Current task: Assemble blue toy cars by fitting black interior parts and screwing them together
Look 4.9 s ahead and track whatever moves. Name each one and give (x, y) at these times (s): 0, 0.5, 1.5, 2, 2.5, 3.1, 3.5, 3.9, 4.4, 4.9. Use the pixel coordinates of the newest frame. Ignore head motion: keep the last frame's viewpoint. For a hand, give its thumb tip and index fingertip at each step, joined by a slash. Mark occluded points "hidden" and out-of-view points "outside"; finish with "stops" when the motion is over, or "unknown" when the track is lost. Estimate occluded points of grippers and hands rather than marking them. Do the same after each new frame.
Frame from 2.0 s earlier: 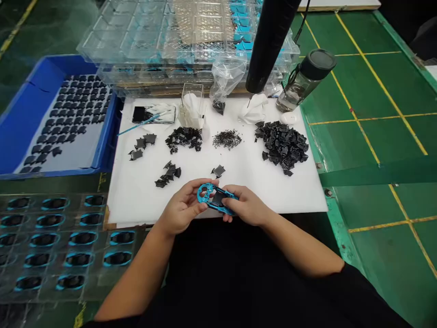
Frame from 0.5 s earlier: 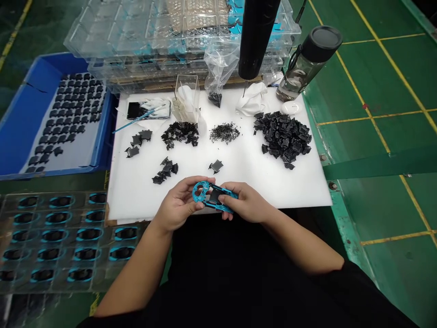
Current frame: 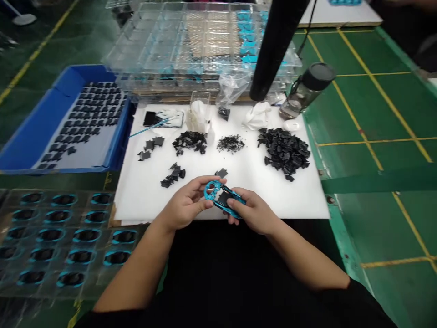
blue toy car shell: (223, 198) (233, 196) (248, 192) (244, 185) (243, 186) (243, 188) (238, 192) (229, 201) stops
small black plastic part: hidden hidden hidden (183, 175) (196, 188) (203, 185) (206, 187) (225, 182) stops
left hand: (215, 203)/(221, 180) (224, 194)/(236, 173) (173, 185)/(174, 179) (184, 175)/(183, 171) (198, 190)/(193, 182) (202, 189)/(200, 185) (204, 189)/(203, 188) (223, 184)/(223, 183) (222, 185)/(218, 182) (219, 186)/(219, 185)
right hand: (227, 200)/(225, 204) (233, 194)/(230, 200) (257, 174)/(234, 184) (254, 173)/(238, 178) (252, 173)/(235, 179) (249, 174)/(235, 181) (245, 178)/(231, 184) (233, 185)/(219, 193) (233, 187)/(221, 194) (231, 187)/(217, 190)

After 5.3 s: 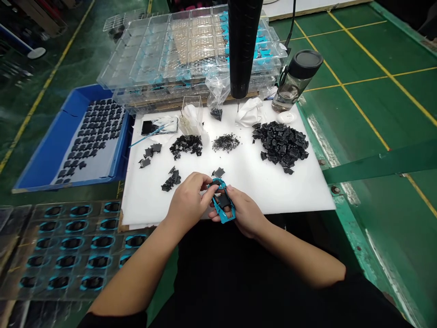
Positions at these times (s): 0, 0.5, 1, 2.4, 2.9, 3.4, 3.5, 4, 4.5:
blue toy car shell: (223, 200) (222, 201) (222, 201) (232, 198) (228, 197) stops
white glue bottle: (206, 140) (206, 140) (206, 140) (189, 136) (179, 160) (200, 173) stops
left hand: (213, 186)/(211, 186) (211, 186)/(210, 186) (208, 181)/(209, 180) (193, 138)/(190, 121) (179, 164)/(185, 155) (209, 177)/(210, 166) stops
right hand: (225, 186)/(214, 192) (224, 186)/(212, 192) (226, 185)/(213, 194) (226, 180)/(222, 181) stops

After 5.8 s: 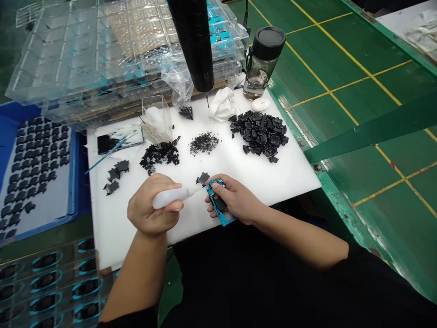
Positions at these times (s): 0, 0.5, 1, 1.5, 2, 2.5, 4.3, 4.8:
white glue bottle: hidden (174, 195) (120, 207) (101, 135) (59, 134) (175, 171) (117, 123) (170, 143)

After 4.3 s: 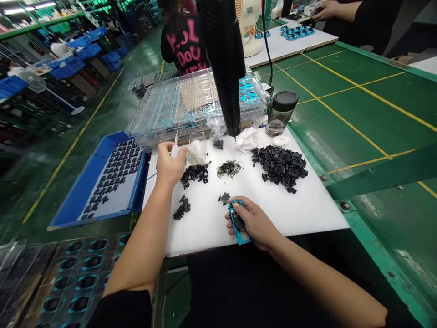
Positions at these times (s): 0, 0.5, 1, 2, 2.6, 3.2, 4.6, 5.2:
blue toy car shell: (239, 222) (240, 221) (242, 221) (238, 216) (245, 217) (249, 219) (250, 216) (247, 213)
white glue bottle: (175, 151) (204, 167) (209, 170) stops
left hand: (184, 147)/(177, 144) (212, 168)/(209, 170) (209, 174)/(201, 163) (157, 217)/(165, 212) (162, 218)/(168, 213) (165, 214)/(166, 211) stops
right hand: (232, 202)/(228, 203) (234, 201)/(230, 201) (235, 199)/(231, 199) (227, 202)/(232, 196) (236, 200)/(239, 194) (244, 199)/(240, 196) stops

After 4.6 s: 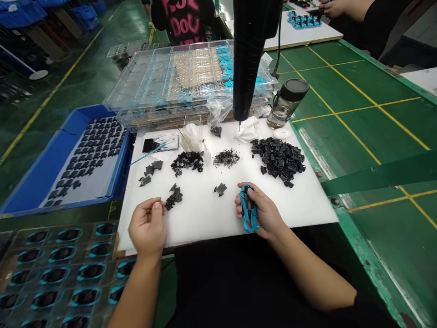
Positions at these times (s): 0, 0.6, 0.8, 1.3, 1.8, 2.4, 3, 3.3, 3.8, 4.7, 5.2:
blue toy car shell: (249, 209) (246, 205) (250, 212) (249, 208) (249, 200) (243, 200) (238, 199) (238, 200) (247, 201) (255, 197) (257, 199)
left hand: (158, 202)/(158, 198) (156, 202)/(156, 199) (161, 201)/(161, 199) (158, 202)/(160, 198) (156, 203)/(156, 199) (156, 202)/(156, 199) (154, 202)/(155, 199) (154, 202)/(155, 198) (153, 201)/(155, 198) (150, 208)/(147, 205) (179, 208)/(173, 199)
right hand: (246, 187)/(239, 186) (246, 187)/(239, 187) (247, 185)/(239, 188) (249, 184)/(242, 184) (248, 180)/(243, 179) (245, 186)/(241, 180) (244, 186)/(237, 174) (244, 186)/(236, 174) (236, 192)/(238, 180) (255, 183)/(241, 184) (259, 180)/(239, 182)

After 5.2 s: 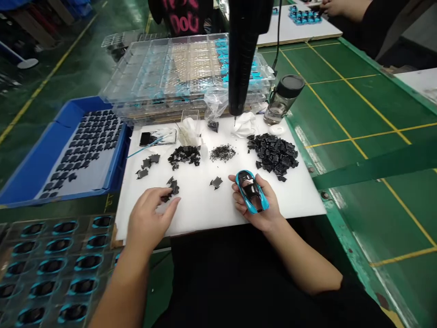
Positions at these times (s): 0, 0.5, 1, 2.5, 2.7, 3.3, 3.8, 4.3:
blue toy car shell: (251, 191) (246, 193) (247, 194) (246, 193) (246, 193) (237, 207) (236, 212) (235, 212)
thin blue brush: (144, 148) (144, 148) (144, 148) (131, 133) (106, 141) (173, 193) (187, 198) (189, 199)
left hand: (176, 199)/(171, 191) (150, 199)/(143, 194) (154, 193)/(150, 190) (116, 132)/(116, 132) (74, 144)/(76, 148) (120, 192)/(121, 194) (151, 193)/(147, 193) (153, 193)/(150, 193)
right hand: (254, 173)/(235, 176) (249, 177)/(231, 177) (249, 178)/(231, 177) (248, 178)/(230, 176) (247, 178)/(230, 177) (239, 183)/(218, 189) (237, 187)/(217, 195) (236, 188)/(218, 194)

